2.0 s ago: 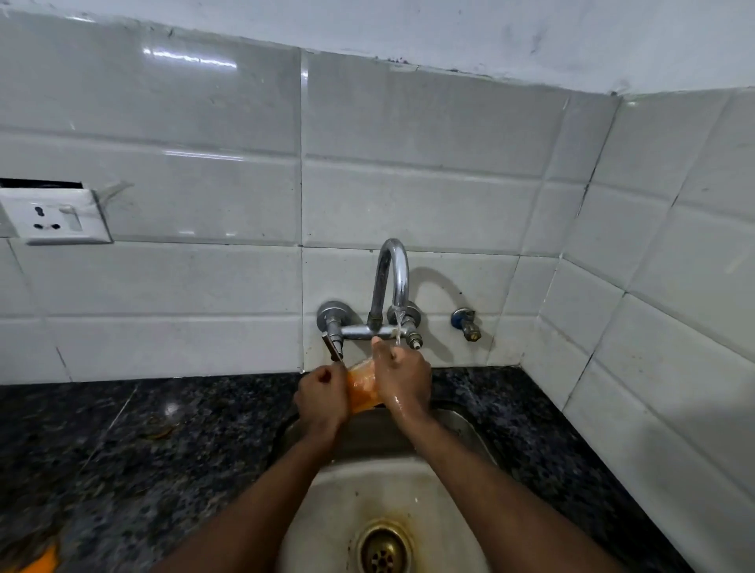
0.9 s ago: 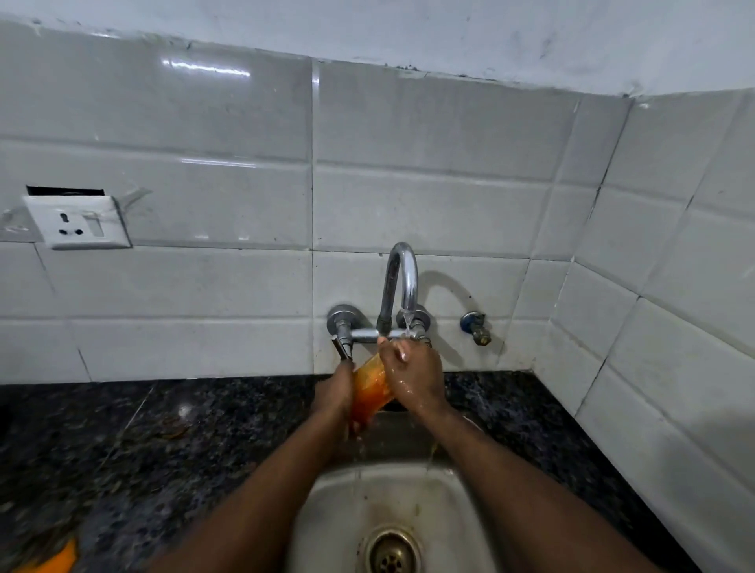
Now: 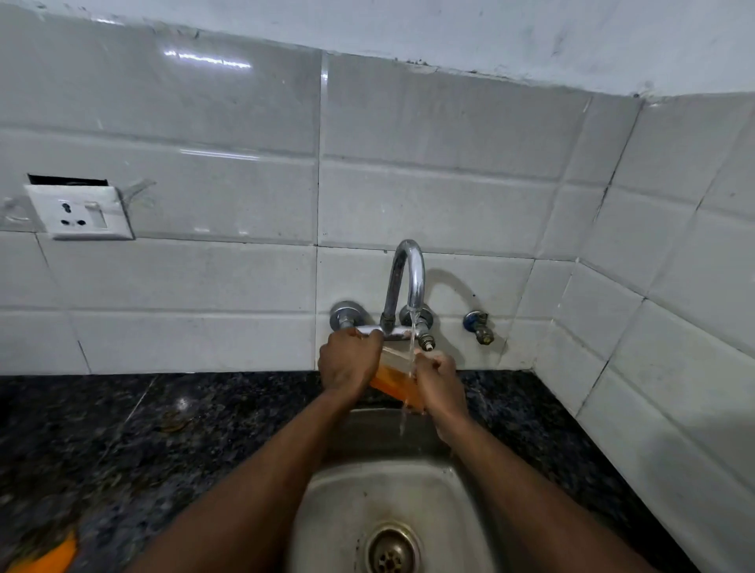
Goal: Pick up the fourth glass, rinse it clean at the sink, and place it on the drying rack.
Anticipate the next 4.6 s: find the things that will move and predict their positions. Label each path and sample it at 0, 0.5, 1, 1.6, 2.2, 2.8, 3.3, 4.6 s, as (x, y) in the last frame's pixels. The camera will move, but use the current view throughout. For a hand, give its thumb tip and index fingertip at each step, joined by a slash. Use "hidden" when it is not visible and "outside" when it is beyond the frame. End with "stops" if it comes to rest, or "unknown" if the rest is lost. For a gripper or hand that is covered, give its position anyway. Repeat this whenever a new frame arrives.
clear drinking glass: (395, 378) (389, 360) (387, 375) (395, 370) (392, 379) (415, 405) (404, 372) (391, 360)
left hand: (375, 329)/(369, 348) (387, 325)/(381, 327) (380, 337)/(380, 358) (391, 330)/(391, 343) (387, 332)/(386, 358) (401, 335)/(398, 351) (399, 317)/(399, 350) (372, 332)/(379, 339)
right hand: (417, 349)/(417, 361) (377, 398)/(387, 358) (385, 408)/(390, 366) (384, 395)/(395, 355) (378, 398)/(388, 359) (384, 404)/(385, 374) (381, 389)/(402, 322) (398, 387)/(396, 350)

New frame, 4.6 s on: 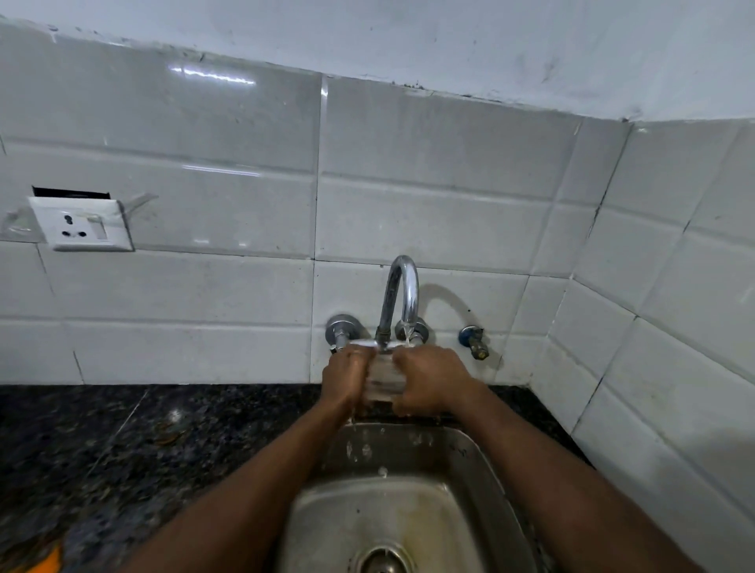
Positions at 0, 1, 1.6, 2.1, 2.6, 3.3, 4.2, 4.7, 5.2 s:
clear drinking glass: (385, 375) (405, 390) (387, 382) (385, 385) (384, 386) (371, 398) (380, 407) (374, 410) (392, 406)
left hand: (366, 346)/(373, 353) (375, 378)/(405, 412) (362, 361)/(370, 373) (351, 356)/(361, 372) (352, 353)/(362, 372) (340, 372)/(348, 388) (355, 375)/(363, 390) (342, 392)/(355, 401) (351, 418)/(369, 446)
right hand: (392, 402)/(391, 364) (377, 374)/(423, 343) (404, 416)/(361, 382) (401, 409)/(368, 385) (405, 423)/(365, 389) (385, 429)/(347, 412) (387, 440)/(347, 409) (388, 438)/(368, 420) (371, 381)/(394, 398)

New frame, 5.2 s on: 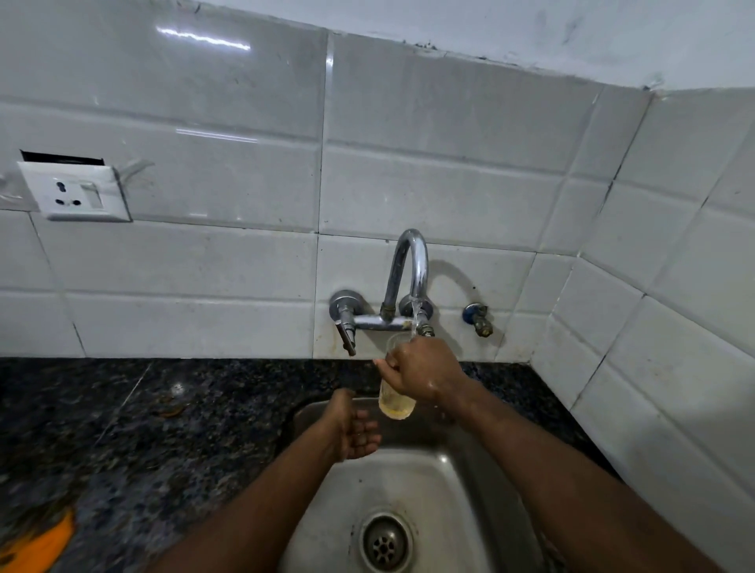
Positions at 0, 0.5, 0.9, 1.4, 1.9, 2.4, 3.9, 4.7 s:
clear drinking glass: (399, 380) (394, 409) (384, 382) (377, 378) (380, 380) (383, 378) (404, 377) (406, 382)
left hand: (356, 393)/(373, 419) (415, 342)/(402, 337) (362, 338)/(358, 354) (347, 376)/(364, 384) (352, 357)/(360, 367) (348, 347)/(361, 358) (350, 375)/(360, 380) (347, 336)/(347, 341)
right hand: (377, 356)/(400, 373) (408, 371)/(382, 385) (401, 357)/(391, 369) (357, 368)/(360, 372) (391, 404)/(353, 385) (395, 338)/(368, 363) (387, 361)/(406, 341) (386, 364)/(403, 345)

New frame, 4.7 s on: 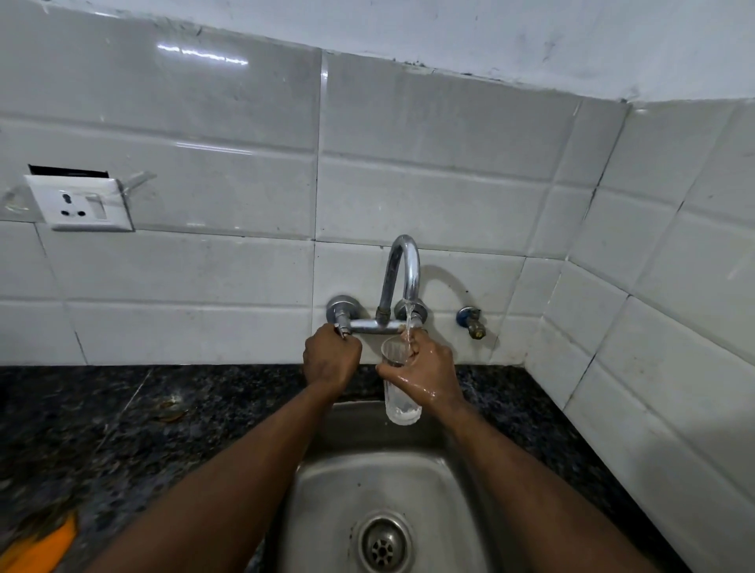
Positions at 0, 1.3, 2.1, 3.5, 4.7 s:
clear drinking glass: (401, 382) (385, 393) (383, 401) outside outside
left hand: (344, 338)/(344, 343) (387, 339)/(370, 341) (347, 345)/(350, 357) outside outside
right hand: (381, 365)/(397, 346) (395, 383)/(382, 385) (363, 412)/(383, 372) outside outside

